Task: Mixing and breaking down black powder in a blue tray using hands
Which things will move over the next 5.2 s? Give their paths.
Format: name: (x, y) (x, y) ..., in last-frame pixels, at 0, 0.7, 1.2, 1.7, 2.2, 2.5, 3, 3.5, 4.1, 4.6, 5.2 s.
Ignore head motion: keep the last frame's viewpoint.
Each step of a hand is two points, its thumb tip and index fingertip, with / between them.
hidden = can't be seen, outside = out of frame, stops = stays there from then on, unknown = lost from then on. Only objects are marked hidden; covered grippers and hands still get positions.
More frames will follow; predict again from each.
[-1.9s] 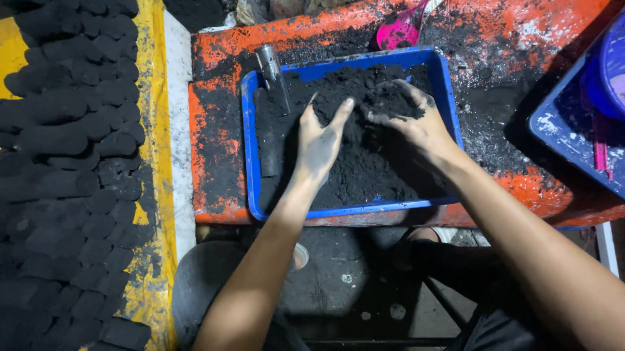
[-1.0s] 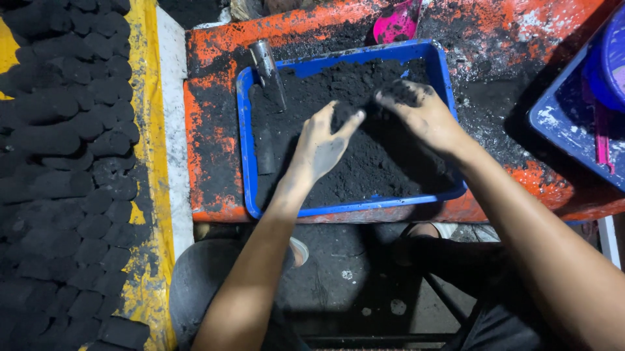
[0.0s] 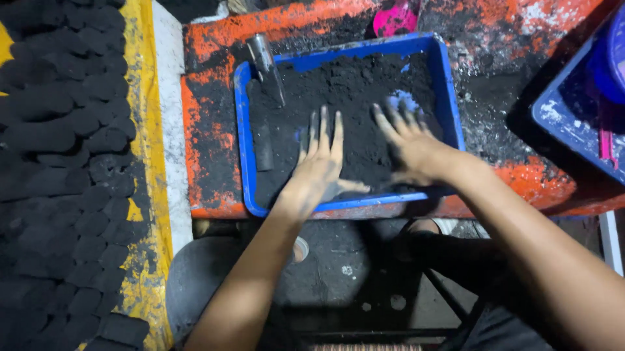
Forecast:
left hand: (362, 196)/(338, 111) (349, 117)/(345, 83) (355, 116)/(343, 103) (367, 113)/(334, 99) (357, 95)/(354, 100) (357, 118)/(340, 132) (376, 136)/(336, 97) (338, 83)/(340, 92) (354, 149)/(341, 117) (361, 136)/(349, 99) (345, 138)/(337, 107)
right hand: (398, 186)/(374, 111) (368, 118)/(381, 76) (388, 117)/(385, 88) (367, 145)/(365, 95) (367, 103)/(365, 84) (385, 116)/(379, 94) (351, 167)/(355, 103) (404, 108)/(380, 91) (394, 115)/(388, 80) (381, 108)/(370, 76) (384, 142)/(378, 132)

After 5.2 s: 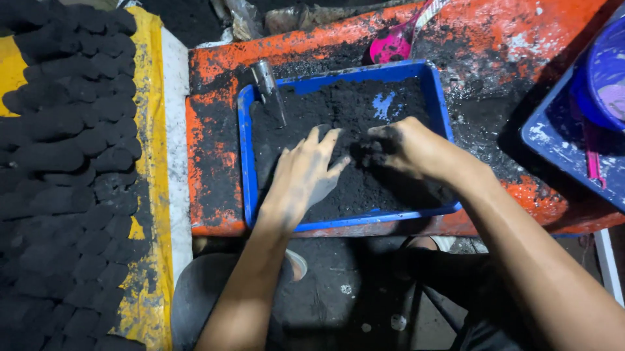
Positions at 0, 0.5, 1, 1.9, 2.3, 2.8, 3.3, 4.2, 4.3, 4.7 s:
left hand: (347, 160)/(339, 131) (350, 161)/(344, 139) (348, 167)/(350, 144) (349, 160)/(342, 157) (364, 167)/(348, 127) (342, 182)/(341, 148) (350, 175)/(341, 153) (335, 173)/(336, 148) (335, 171)/(337, 145) (344, 173)/(336, 148)
right hand: (384, 165)/(378, 155) (382, 156)/(370, 147) (399, 152)/(402, 146) (381, 141)/(370, 117) (413, 123)/(398, 107) (382, 165)/(387, 136) (383, 168)/(379, 152) (377, 145)/(375, 134) (382, 156)/(378, 136) (369, 157)/(364, 130)

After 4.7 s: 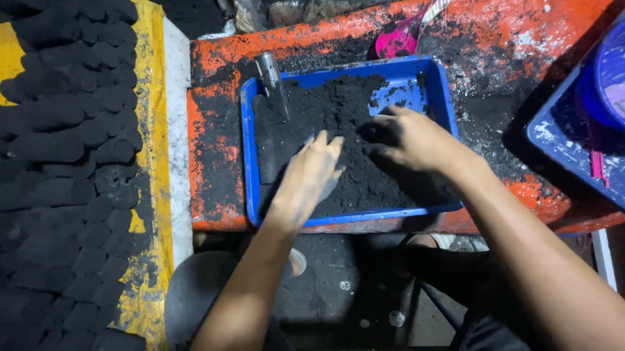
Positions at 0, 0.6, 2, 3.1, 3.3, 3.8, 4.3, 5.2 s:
left hand: (347, 167)/(340, 142) (336, 177)/(324, 152) (359, 137)/(343, 122) (352, 152)/(340, 139) (363, 159)/(347, 123) (373, 142)/(343, 124) (367, 144)/(366, 130) (349, 125)/(345, 129)
right hand: (373, 151)/(369, 124) (399, 159)/(397, 145) (365, 160)/(363, 118) (389, 168)/(376, 133) (406, 185)/(392, 113) (370, 166)/(365, 115) (381, 148)/(387, 110) (361, 158)/(363, 117)

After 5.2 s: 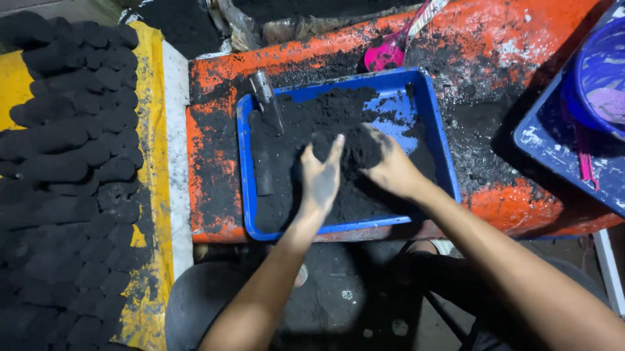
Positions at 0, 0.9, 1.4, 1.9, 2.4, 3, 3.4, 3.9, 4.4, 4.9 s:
black powder: (350, 152) (354, 153) (353, 153) (335, 150) (352, 151) (363, 155) stops
left hand: (340, 137)/(338, 140) (347, 147)/(338, 149) (353, 162)/(334, 134) (332, 161)/(325, 128) (360, 213)/(343, 127) (349, 159)/(342, 160) (359, 158)/(341, 130) (353, 152)/(344, 159) (346, 164)/(343, 157) (356, 170)/(346, 146)
right hand: (354, 168)/(354, 128) (365, 151)/(366, 130) (386, 197)/(368, 129) (353, 182)/(337, 144) (361, 136)/(362, 118) (384, 115)/(386, 127) (367, 134)/(371, 122) (382, 129)/(381, 133) (386, 146)/(380, 125) (367, 145)/(374, 132)

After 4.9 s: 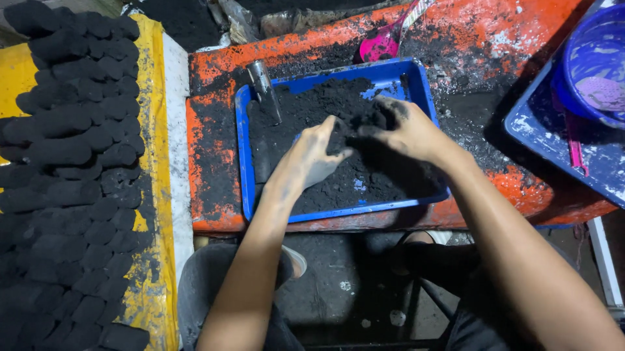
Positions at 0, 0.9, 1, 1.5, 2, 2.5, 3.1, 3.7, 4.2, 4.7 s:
black powder: (353, 140) (352, 141) (352, 140) (357, 141) (354, 142) (345, 141) (338, 144) (370, 141) (363, 140) (347, 141)
left hand: (350, 154)/(341, 132) (338, 144)/(335, 142) (337, 143)/(332, 144) (369, 168)/(355, 118) (346, 158)/(342, 129) (333, 178)/(333, 148) (340, 176)/(321, 132) (357, 152)/(371, 119) (368, 138)/(350, 134) (341, 149)/(336, 147)
right hand: (361, 130)/(368, 117) (381, 123)/(386, 125) (376, 125)/(386, 132) (384, 131)/(382, 124) (367, 147)/(357, 131) (378, 167)/(356, 144) (360, 148)/(353, 137) (395, 125)/(391, 95) (390, 143)/(386, 108) (359, 142)/(358, 128)

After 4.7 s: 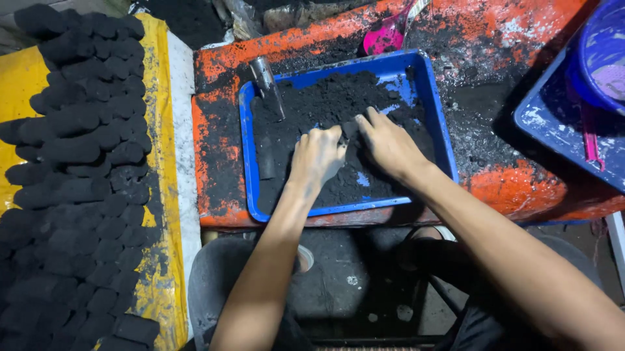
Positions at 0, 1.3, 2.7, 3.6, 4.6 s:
left hand: (343, 145)/(338, 143) (338, 138)/(334, 138) (335, 153)/(332, 129) (341, 148)/(350, 133) (342, 137)/(337, 135)
right hand: (362, 137)/(361, 122) (372, 131)/(371, 119) (359, 174)/(355, 159) (375, 137)/(372, 128) (372, 127)/(364, 110)

